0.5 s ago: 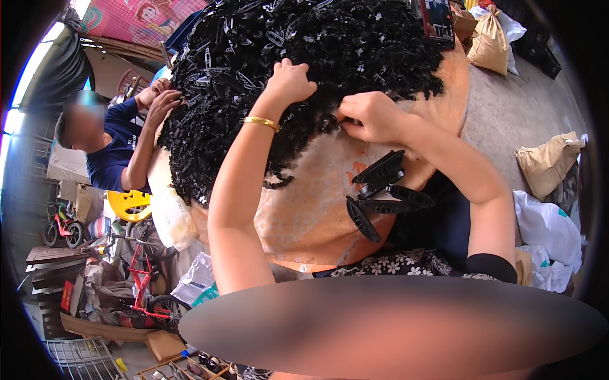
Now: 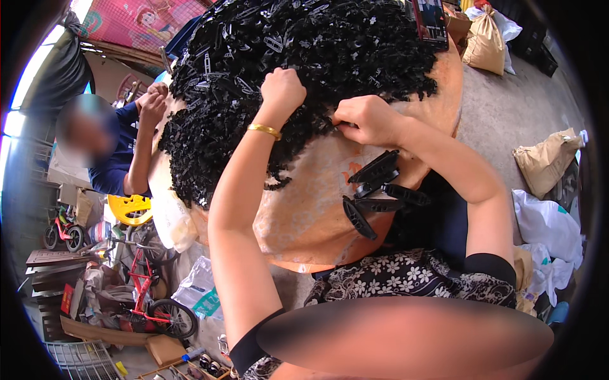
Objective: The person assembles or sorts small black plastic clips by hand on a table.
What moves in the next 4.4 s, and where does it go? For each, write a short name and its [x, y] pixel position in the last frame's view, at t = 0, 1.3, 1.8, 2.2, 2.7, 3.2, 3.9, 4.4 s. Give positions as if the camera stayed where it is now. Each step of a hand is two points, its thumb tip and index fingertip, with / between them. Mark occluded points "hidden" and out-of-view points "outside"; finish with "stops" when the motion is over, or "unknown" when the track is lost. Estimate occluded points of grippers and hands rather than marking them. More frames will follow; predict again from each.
black plastic clip: hidden [316, 119] [322, 120] [332, 120] [335, 120] [328, 121] [338, 123] [339, 124]
left hand: [300, 87]/[290, 80] [316, 111]/[327, 119] [333, 123]/[328, 130] [332, 123]/[327, 127] [320, 110]/[337, 119] [321, 109]/[334, 119] [330, 115]/[339, 125] [338, 132]/[334, 123]
right hand: [344, 128]/[340, 124] [345, 114]/[340, 111] [349, 124]/[341, 120] [345, 122]/[342, 107] [348, 111]/[346, 107] [348, 121]/[349, 115] [349, 120]/[352, 115] [350, 130]/[341, 118]

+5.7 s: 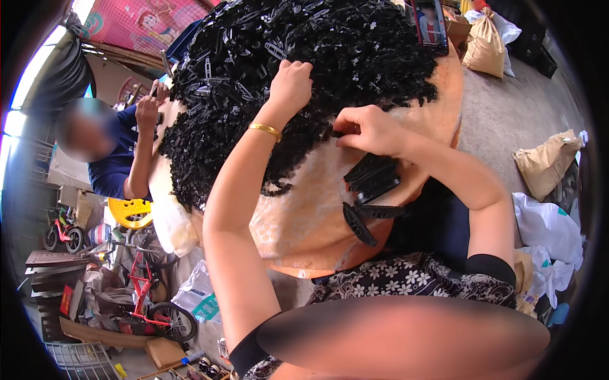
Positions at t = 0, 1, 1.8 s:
left hand: [310, 79]/[310, 66] [331, 124]/[328, 111] [334, 124]/[330, 111]
right hand: [340, 144]/[339, 129] [342, 118]/[345, 112] [347, 127]/[341, 115]

